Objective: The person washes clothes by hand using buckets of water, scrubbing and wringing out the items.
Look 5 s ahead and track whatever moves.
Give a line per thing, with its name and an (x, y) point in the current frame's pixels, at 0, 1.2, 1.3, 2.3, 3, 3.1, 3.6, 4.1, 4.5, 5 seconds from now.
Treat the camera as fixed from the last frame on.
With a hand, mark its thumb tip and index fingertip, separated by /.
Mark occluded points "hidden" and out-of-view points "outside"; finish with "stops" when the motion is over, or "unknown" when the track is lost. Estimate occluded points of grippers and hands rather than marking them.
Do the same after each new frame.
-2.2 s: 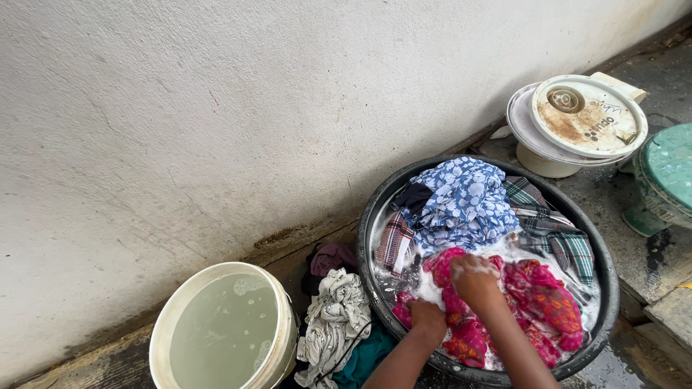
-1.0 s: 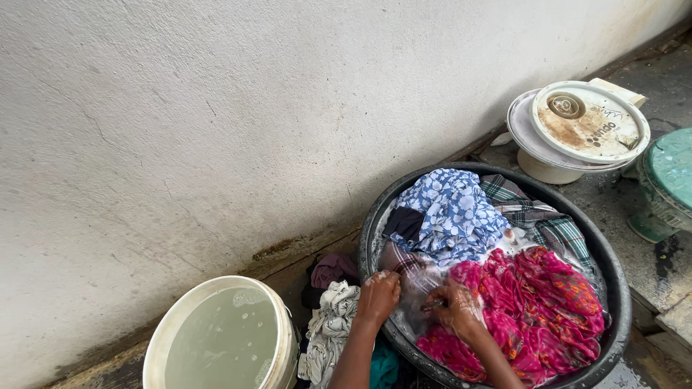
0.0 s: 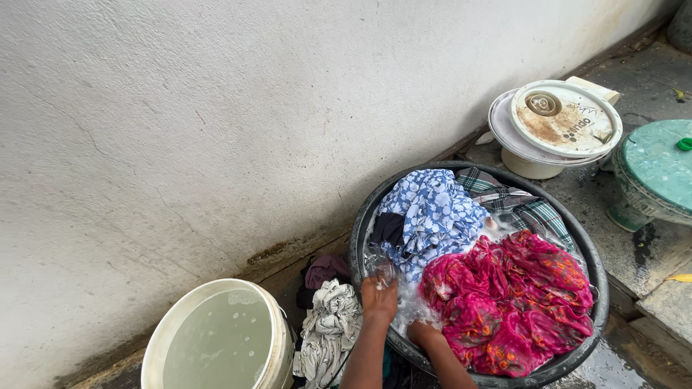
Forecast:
brown plaid cloth with white border: (398, 303) (409, 307) (409, 307) (412, 293) (435, 293) (434, 292) (430, 325) (444, 276) (430, 300) (429, 304)
left hand: (392, 285)/(390, 279) (395, 282)/(391, 281) (399, 273)/(395, 271) (409, 257)/(402, 224) (418, 333)/(418, 285) (415, 333)/(419, 304) (412, 329)/(409, 305) (401, 238)/(407, 222) (412, 315)/(422, 254) (408, 332)/(411, 290)
right hand: (412, 335)/(408, 312) (426, 323)/(437, 313) (423, 326)/(436, 312) (440, 293)/(435, 264) (448, 321)/(442, 296) (445, 324)/(438, 301) (457, 314)/(444, 299) (528, 274)/(507, 245) (451, 324)/(422, 301) (437, 330)/(424, 313)

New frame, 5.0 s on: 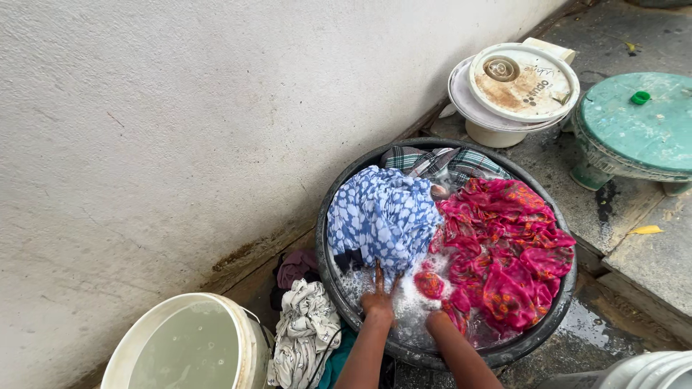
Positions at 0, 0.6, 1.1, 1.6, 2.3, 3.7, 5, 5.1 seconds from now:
brown plaid cloth with white border: (412, 290) (413, 294) (431, 260) (454, 248) (435, 305) (475, 267) (439, 285) (439, 289)
left hand: (395, 321)/(394, 277) (384, 284)/(382, 271) (391, 286)/(388, 260) (352, 203)/(344, 194) (393, 279)/(397, 226) (372, 196)/(362, 185) (418, 233)/(411, 240) (424, 226)/(426, 226)
right hand: (426, 314)/(411, 298) (444, 282)/(428, 261) (500, 186)/(484, 158) (666, 104)/(656, 91) (500, 264)/(486, 239) outside (483, 199)/(483, 189) (467, 204)/(469, 189)

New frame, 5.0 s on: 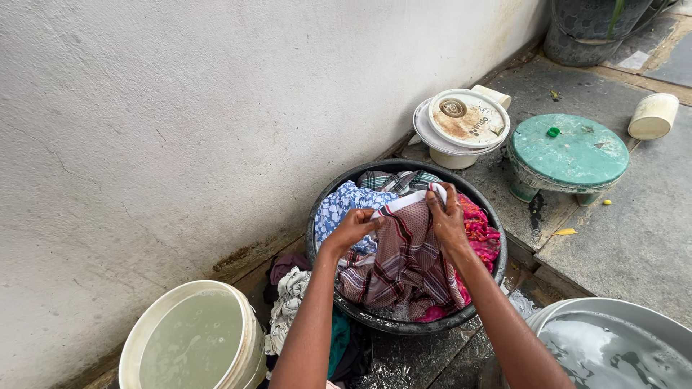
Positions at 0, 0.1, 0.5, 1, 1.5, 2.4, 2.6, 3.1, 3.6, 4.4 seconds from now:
brown plaid cloth with white border: (402, 257) (402, 260) (398, 267) (407, 254) (401, 263) (395, 265) stops
left hand: (387, 221)/(383, 228) (391, 214)/(393, 216) (400, 203)/(393, 201) (383, 223)/(380, 229) (384, 194)/(389, 195) (378, 215)/(377, 216) (389, 209)/(388, 209) (386, 219)/(386, 219) (386, 214)/(384, 213) (380, 215)/(382, 213)
right hand: (429, 192)/(430, 187) (418, 195)/(421, 187) (394, 206)/(407, 191) (424, 175)/(429, 168) (396, 185)/(404, 176) (402, 203)/(412, 190) (389, 205)/(403, 192) (395, 208)/(405, 193) (382, 215)/(396, 195) (390, 216)/(405, 195)

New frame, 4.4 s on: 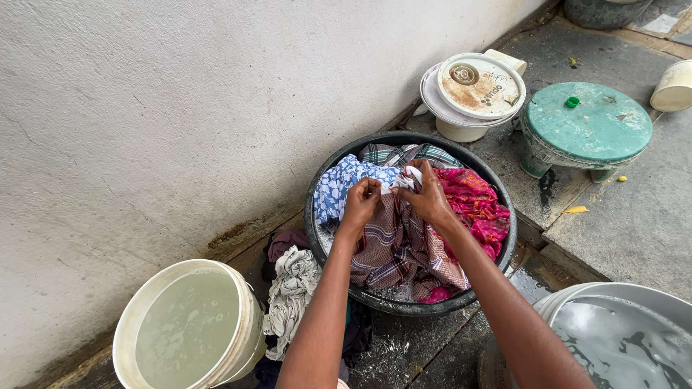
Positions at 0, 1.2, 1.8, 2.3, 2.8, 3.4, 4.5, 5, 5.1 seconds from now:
brown plaid cloth with white border: (397, 244) (385, 239) (388, 238) (392, 237) (397, 237) (400, 239) (435, 220) (442, 196) (444, 177)
left hand: (382, 190)/(383, 188) (376, 175)/(376, 174) (362, 191)/(364, 194) (381, 184)/(373, 179) (372, 192)/(375, 195) (382, 176)/(383, 182) (401, 206)/(395, 191) (347, 186)/(339, 181) (328, 150)/(322, 150)
right hand: (393, 191)/(409, 169) (373, 191)/(380, 163) (373, 188)/(371, 187) (378, 191)/(382, 182) (387, 187)/(397, 181) (398, 187)/(404, 179) (477, 115)/(482, 108) (541, 72)/(557, 65) (565, 37)/(587, 28)

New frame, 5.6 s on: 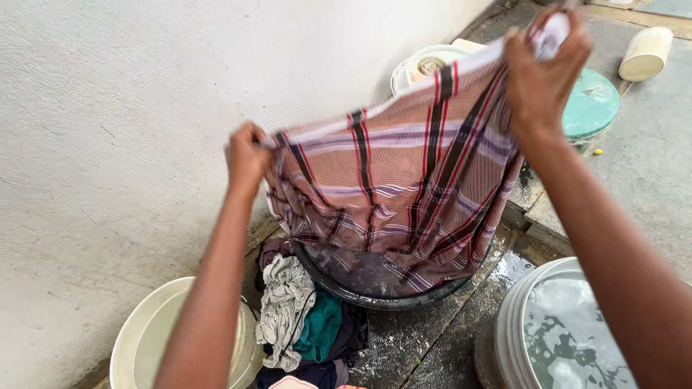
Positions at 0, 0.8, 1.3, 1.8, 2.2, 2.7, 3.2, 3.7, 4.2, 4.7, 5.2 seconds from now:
brown plaid cloth with white border: (398, 184) (401, 248) (397, 249) stops
left hand: (273, 145)/(268, 145) (394, 217)/(392, 213) (382, 198)/(379, 195) (375, 204)/(373, 199) (367, 219)/(364, 215) (369, 204)/(366, 201) (376, 224)/(368, 220) (369, 206)/(372, 203) (371, 210)/(372, 202) (362, 215)/(362, 212) (370, 207)/(372, 206)
right hand: (506, 42)/(521, 30) (397, 191)/(403, 168) (373, 205)/(373, 176) (375, 203)/(370, 184) (381, 195)/(379, 178) (365, 216)/(363, 191) (380, 200)/(378, 187) (370, 213)/(369, 195) (373, 208)/(374, 187) (372, 210)/(373, 194) (372, 215)/(373, 202)

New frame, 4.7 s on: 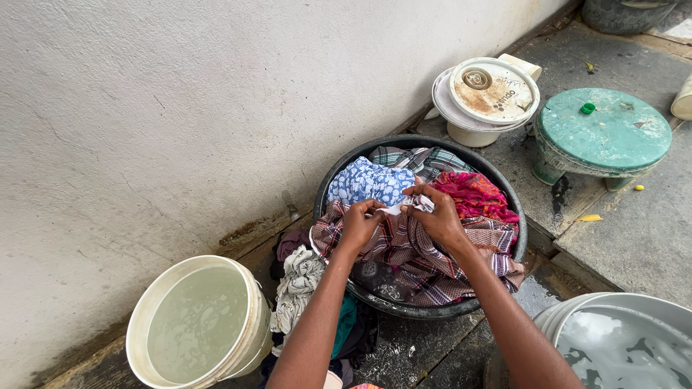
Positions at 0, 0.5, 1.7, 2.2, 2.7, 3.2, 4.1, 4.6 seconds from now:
left hand: (388, 215)/(388, 212) (397, 208)/(398, 207) (401, 208)/(399, 207) (394, 231)/(389, 224) (391, 215)/(389, 215) (400, 223)/(399, 214) (397, 213)/(400, 209) (396, 222)/(389, 214)
right hand: (402, 211)/(404, 195) (401, 216)/(403, 204) (397, 226)/(401, 201) (411, 212)/(417, 202) (400, 226)/(405, 216) (406, 219)/(413, 210) (400, 227)/(407, 211) (408, 214)/(417, 204)

